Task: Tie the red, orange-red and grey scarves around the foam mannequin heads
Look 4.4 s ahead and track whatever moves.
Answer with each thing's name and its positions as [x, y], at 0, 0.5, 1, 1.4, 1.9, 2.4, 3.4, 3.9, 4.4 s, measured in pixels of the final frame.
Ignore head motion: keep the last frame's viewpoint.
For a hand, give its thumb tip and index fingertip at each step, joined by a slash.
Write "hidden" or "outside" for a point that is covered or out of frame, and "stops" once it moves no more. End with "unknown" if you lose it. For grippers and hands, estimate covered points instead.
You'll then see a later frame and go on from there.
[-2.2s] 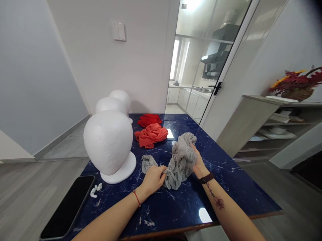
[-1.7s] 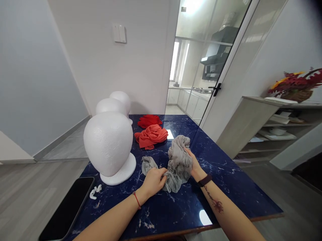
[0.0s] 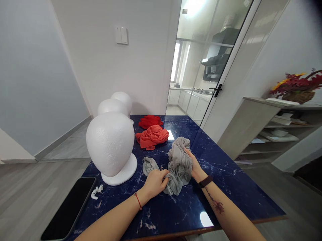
grey scarf: [178, 166] [177, 166] [177, 166] [177, 167] [175, 171] [180, 159] [179, 164] [181, 162] [185, 159]
left hand: [166, 178]/[169, 176] [167, 178]/[170, 176] [167, 178]/[170, 176] [166, 177]/[170, 174] [160, 168]/[165, 165] [162, 166]/[165, 163] [168, 185]/[178, 173] [122, 182]/[112, 177] [123, 167]/[103, 156]
right hand: [183, 149]/[178, 148] [182, 149]/[178, 147] [182, 149]/[178, 147] [180, 150]/[178, 147] [174, 160]/[170, 152] [165, 171]/[159, 167] [177, 162]/[172, 152] [192, 150]/[190, 145] [196, 154]/[193, 142]

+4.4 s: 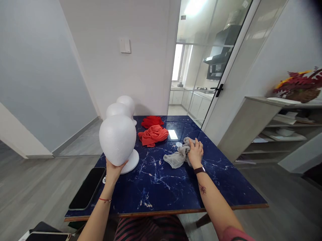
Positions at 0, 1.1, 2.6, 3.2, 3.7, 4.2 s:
grey scarf: [181, 155] hidden [160, 180] [170, 160] [174, 142] [172, 110]
white foam mannequin head: [118, 143] [156, 138] [157, 136] stops
left hand: [127, 160]/[111, 150] [160, 155]/[150, 146] [138, 173]/[140, 172] [153, 174]/[159, 150] unknown

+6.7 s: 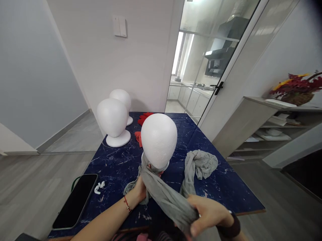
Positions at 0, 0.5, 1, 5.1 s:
grey scarf: [169, 197] [200, 176] [155, 124] [140, 149]

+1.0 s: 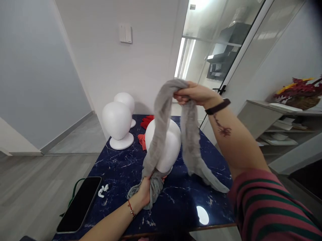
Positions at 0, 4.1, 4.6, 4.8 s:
grey scarf: [160, 127] [145, 153] [152, 177] [155, 179]
right hand: [178, 93]/[179, 95] [150, 103]/[147, 100] [200, 150]/[194, 147] [199, 193]/[190, 188]

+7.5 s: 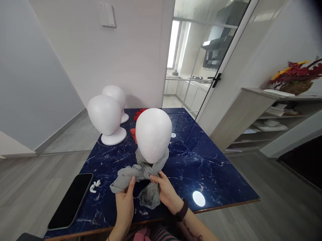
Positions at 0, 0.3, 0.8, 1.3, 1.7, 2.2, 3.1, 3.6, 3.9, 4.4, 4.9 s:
grey scarf: [143, 174] [153, 177] [151, 175] [148, 175] [151, 173] [150, 169] [150, 176] [150, 178] [150, 178] [150, 177] [168, 140]
white foam mannequin head: [153, 137] [153, 137] [153, 137] [153, 137] [153, 137] [153, 137] [153, 137] [153, 137] [153, 137] [153, 137] [176, 115]
left hand: [137, 178]/[132, 173] [151, 182]/[154, 170] [145, 173]/[149, 177] [139, 174]/[136, 170] [144, 172]/[142, 175] [133, 169]/[133, 170] [143, 176]/[149, 175] [143, 177]/[140, 173] [133, 167]/[134, 152] [140, 160]/[143, 145] [153, 146]/[152, 136]
right hand: [150, 177]/[151, 171] [150, 177]/[151, 169] [149, 174]/[149, 166] [151, 167]/[149, 173] [153, 163]/[149, 176] [157, 170]/[165, 165] [149, 190]/[152, 187] [173, 163]/[170, 161] [170, 153]/[170, 136] [156, 156]/[155, 145] unknown

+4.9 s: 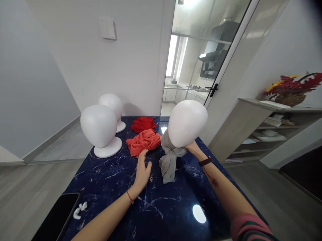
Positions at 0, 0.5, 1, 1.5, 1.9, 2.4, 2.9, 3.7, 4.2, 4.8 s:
grey scarf: [166, 153] [175, 131] [174, 128] [177, 127] stops
white foam mannequin head: [174, 126] [188, 112] [183, 110] [182, 110] stops
orange-red scarf: [144, 142] [144, 142] [144, 142] [144, 142] [144, 142] [144, 142] [144, 142] [144, 142] [144, 144] [147, 151]
left hand: [150, 161]/[148, 149] [156, 170]/[160, 161] [155, 172]/[160, 162] [154, 170]/[160, 161] [156, 168]/[159, 164] [150, 162]/[151, 164] [150, 163]/[151, 166] [141, 160]/[142, 153] [139, 160]/[144, 159] [133, 158]/[132, 150]

